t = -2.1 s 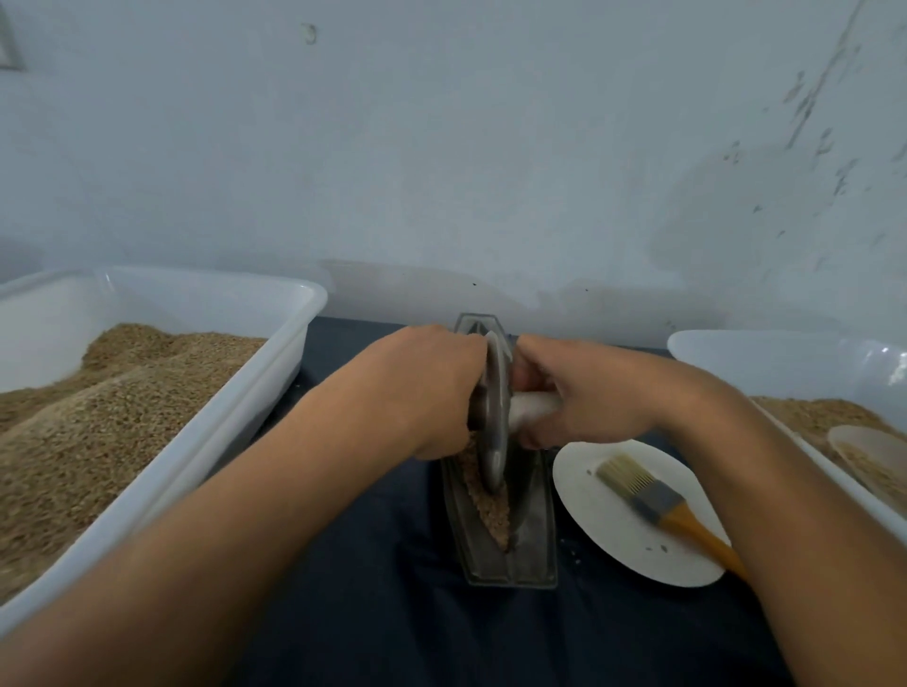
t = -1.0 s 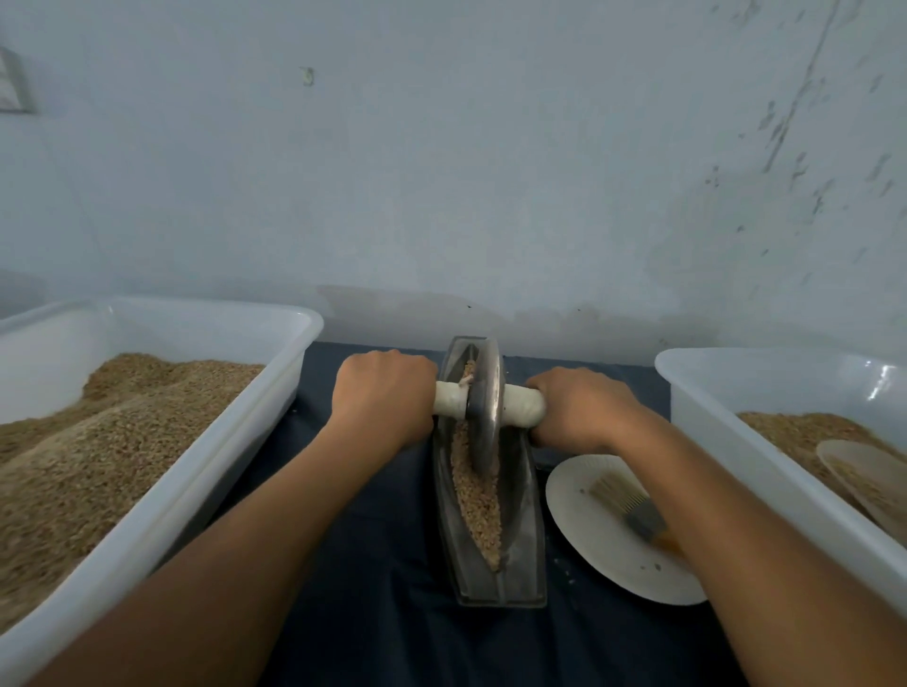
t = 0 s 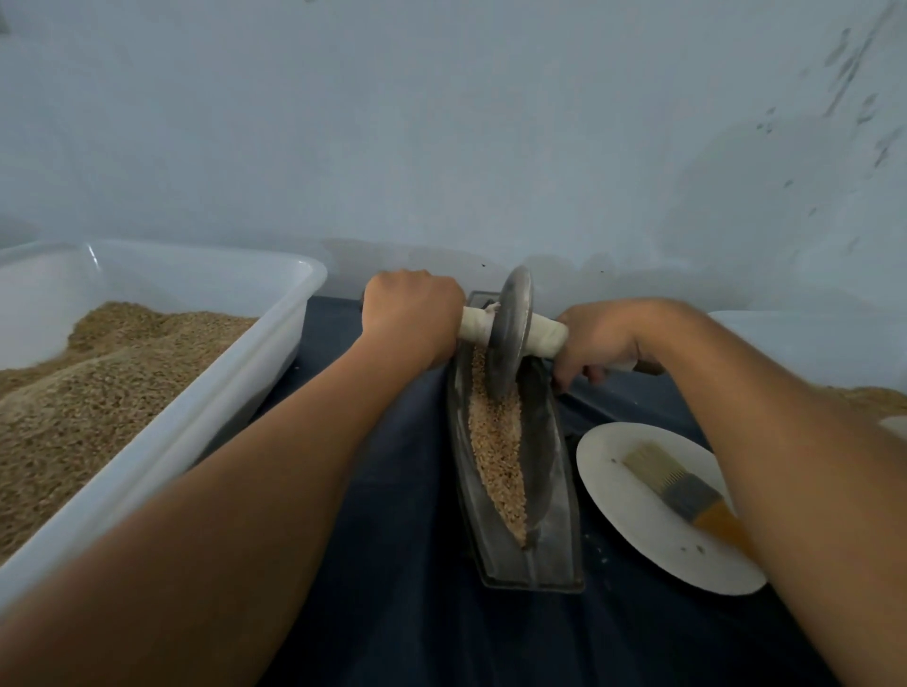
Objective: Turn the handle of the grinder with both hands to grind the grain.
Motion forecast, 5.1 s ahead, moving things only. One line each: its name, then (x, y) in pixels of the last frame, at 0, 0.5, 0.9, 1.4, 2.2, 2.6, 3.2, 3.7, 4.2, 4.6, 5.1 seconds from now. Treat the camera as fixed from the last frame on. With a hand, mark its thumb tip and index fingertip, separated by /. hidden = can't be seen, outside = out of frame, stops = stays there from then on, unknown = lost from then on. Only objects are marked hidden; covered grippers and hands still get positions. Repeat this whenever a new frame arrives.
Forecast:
metal grinding wheel with white-wrapped handle: (509, 331) (513, 340) (512, 365) (527, 403) (514, 345) (514, 344) (507, 397) (509, 344) (512, 357) (518, 402) (515, 391)
left hand: (432, 323)/(440, 316) (432, 330)/(441, 320) (430, 368)/(438, 340) (425, 412)/(436, 365) (429, 337)/(445, 305) (435, 339)/(448, 310) (409, 416)/(423, 384) (431, 343)/(438, 315) (426, 356)/(431, 330) (420, 406)/(425, 368) (418, 392)/(430, 351)
right hand: (553, 396)/(558, 372) (551, 396)/(550, 369) (560, 401)/(551, 380) (575, 443)/(593, 410) (554, 385)/(553, 347) (552, 377)/(548, 349) (574, 433)/(581, 387) (550, 373)/(543, 345) (559, 391)/(554, 362) (578, 449)/(589, 405) (569, 435)/(579, 390)

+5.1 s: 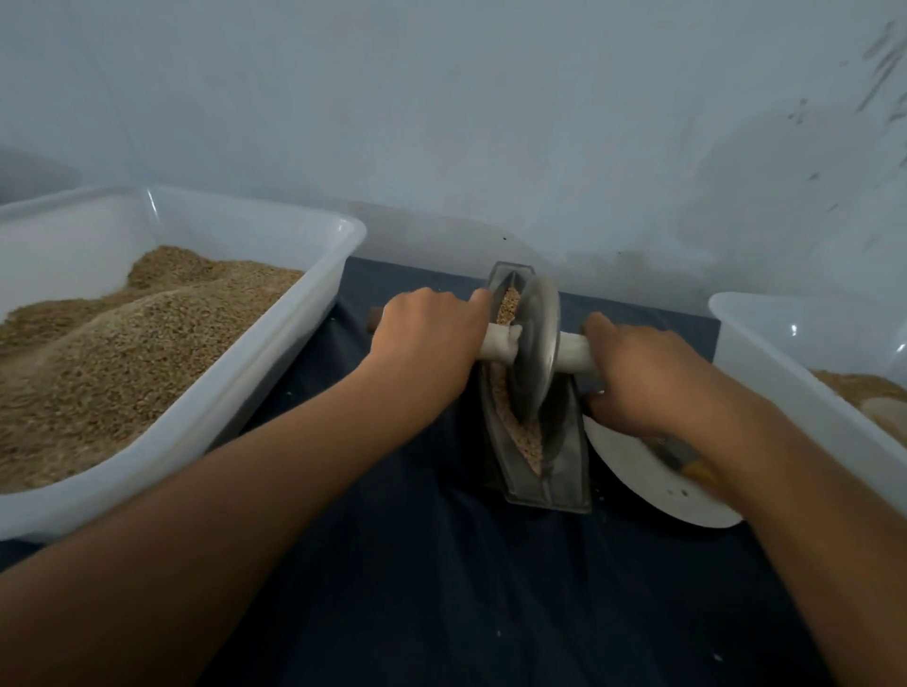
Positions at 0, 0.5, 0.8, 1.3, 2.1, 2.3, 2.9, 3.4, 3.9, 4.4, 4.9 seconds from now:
metal grinding wheel with white-wrapped handle: (536, 348) (532, 299) (535, 315) (534, 352) (537, 300) (532, 323) (527, 337) (528, 313) (536, 357) (536, 354) (540, 364)
left hand: (449, 343)/(462, 306) (463, 286)/(476, 260) (457, 302)/(471, 275) (447, 360)/(463, 326) (463, 282)/(472, 276) (460, 325)/(470, 291) (441, 350)/(458, 319) (451, 328)/(456, 290) (454, 368)/(462, 333) (447, 356)/(448, 329) (452, 358)/(460, 336)
right hand: (581, 391)/(594, 351) (573, 326)/(566, 307) (569, 348)/(574, 322) (584, 395)/(604, 355) (574, 340)/(568, 322) (576, 358)/(577, 328) (574, 363)/(580, 326) (574, 333)/(581, 301) (607, 388)/(612, 369) (597, 377)/(611, 358) (601, 381)/(610, 362)

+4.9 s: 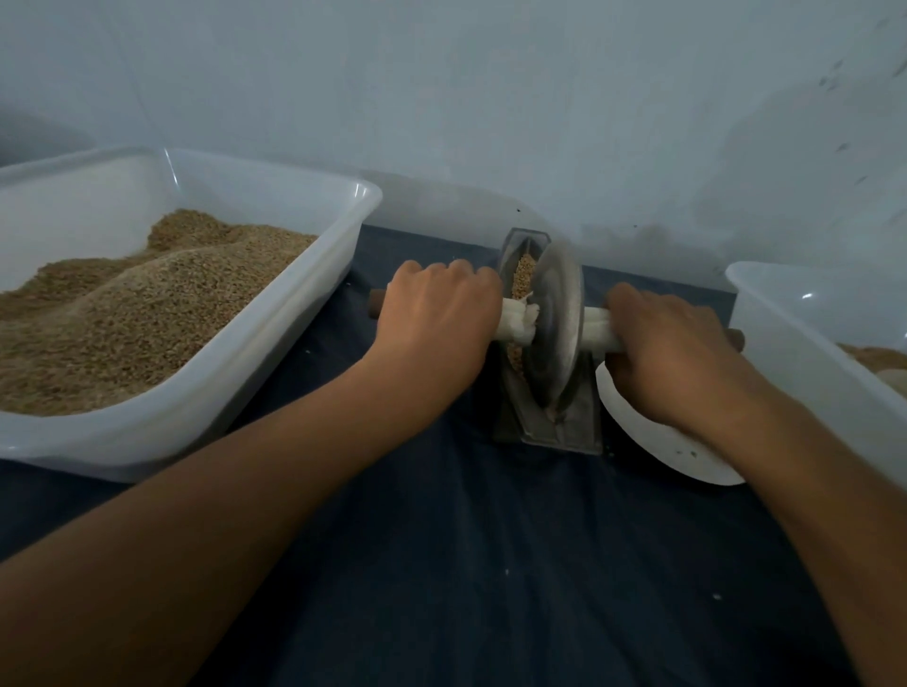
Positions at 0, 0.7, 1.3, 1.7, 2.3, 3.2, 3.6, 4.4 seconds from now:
metal grinding wheel with white-wrapped handle: (554, 324) (548, 282) (543, 278) (546, 305) (553, 291) (546, 287) (550, 297) (536, 277)
left hand: (468, 318)/(476, 296) (470, 270)/(475, 257) (471, 274)/(482, 249) (459, 318)/(476, 273) (470, 287)/(477, 268) (471, 260)/(497, 239) (484, 278)/(487, 259) (462, 272)/(476, 244)
right hand: (613, 343)/(624, 323) (587, 304)/(582, 284) (584, 300)/(591, 272) (602, 333)/(609, 311) (583, 311)/(573, 274) (612, 328)/(617, 298) (584, 314)/(589, 284) (581, 307)/(579, 285)

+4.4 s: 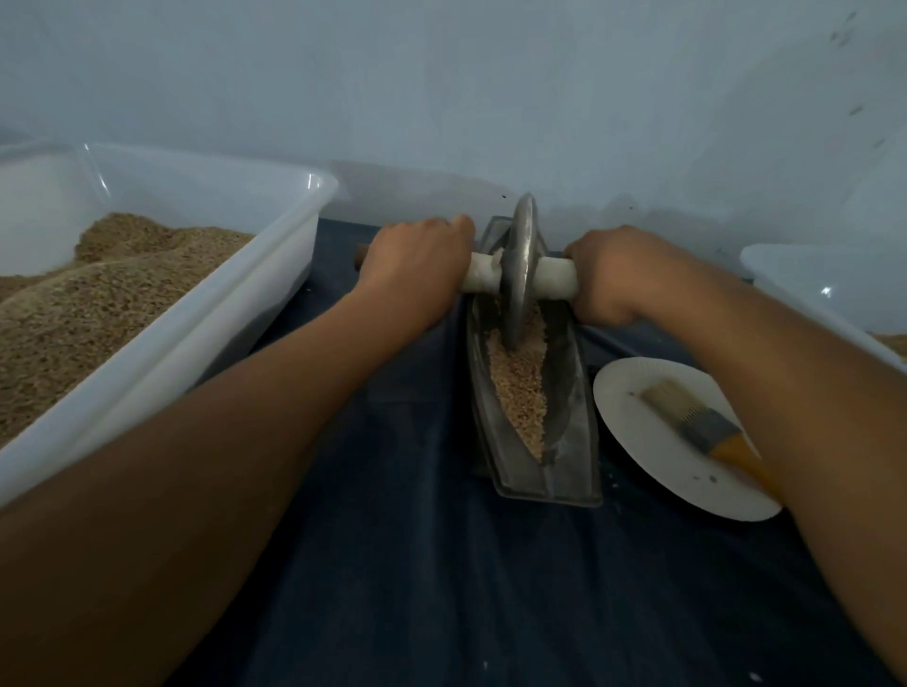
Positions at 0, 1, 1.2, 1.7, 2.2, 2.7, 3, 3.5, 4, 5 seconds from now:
metal grinding wheel with white-wrapped handle: (520, 273) (533, 312) (531, 292) (527, 283) (527, 312) (532, 305) (548, 281) (538, 300) (535, 305) (536, 275)
left hand: (435, 272)/(448, 238) (431, 300)/(449, 266) (434, 271)/(449, 253) (436, 263)/(449, 252) (427, 306)/(443, 272) (439, 299)/(456, 267) (451, 284)/(468, 250) (445, 296)/(464, 257) (441, 302)/(457, 265) (444, 264)/(454, 240)
right hand: (572, 305)/(570, 280) (588, 328)/(598, 301) (583, 315)/(576, 290) (583, 301)/(579, 281) (599, 319)/(599, 302) (599, 315)/(596, 294) (635, 289)/(625, 271) (593, 319)/(596, 294) (588, 331)/(590, 307) (575, 314)/(570, 294)

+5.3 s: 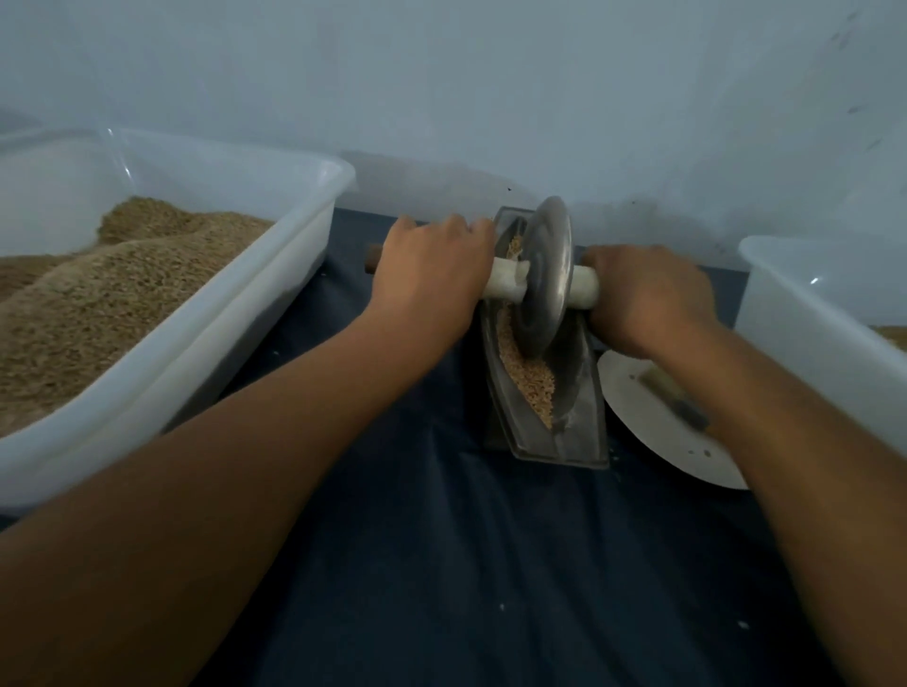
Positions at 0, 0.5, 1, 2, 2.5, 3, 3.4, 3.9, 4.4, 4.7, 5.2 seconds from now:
metal grinding wheel with white-wrapped handle: (544, 279) (538, 297) (539, 264) (544, 307) (537, 268) (537, 288) (535, 302) (537, 261) (537, 297) (540, 298) (539, 255)
left hand: (454, 282)/(468, 240) (438, 306)/(455, 265) (447, 248)/(461, 232) (438, 294)/(464, 281) (447, 263)/(466, 238) (440, 285)/(463, 255) (438, 305)/(459, 275) (456, 245)/(469, 228) (440, 300)/(461, 269) (444, 293)/(464, 269) (460, 231)/(471, 236)
right hand: (592, 306)/(585, 284) (614, 301)/(612, 296) (581, 295)/(581, 274) (622, 313)/(616, 305) (585, 292)/(581, 272) (603, 304)/(603, 283) (613, 300)/(613, 294) (579, 295)/(575, 273) (610, 304)/(608, 294) (608, 305)/(610, 294) (586, 305)/(581, 283)

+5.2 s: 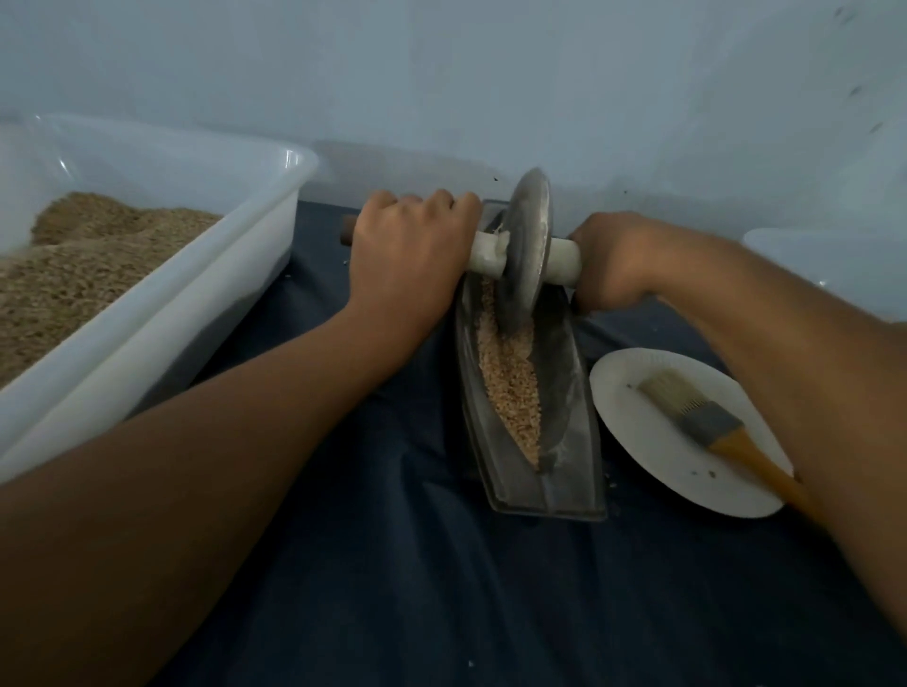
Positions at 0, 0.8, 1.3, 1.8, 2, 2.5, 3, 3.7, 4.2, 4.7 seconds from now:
metal grinding wheel with white-wrapped handle: (524, 252) (529, 301) (520, 262) (509, 283) (513, 294) (522, 252) (521, 272) (518, 289) (519, 257) (521, 296)
left hand: (436, 226)/(448, 232) (429, 266)/(440, 265) (439, 230)/(445, 236) (420, 274)/(426, 267) (417, 277)/(423, 273) (435, 222)/(447, 231) (436, 242)/(442, 245) (421, 275)/(431, 271) (442, 234)/(448, 234) (423, 282)/(433, 267)
right hand: (577, 305)/(571, 281) (605, 311)/(605, 296) (574, 306)/(571, 280) (591, 299)/(583, 281) (600, 301)/(590, 289) (575, 306)/(576, 283) (583, 287)/(577, 273) (588, 304)/(583, 285) (566, 291)/(568, 274) (598, 308)/(599, 295)

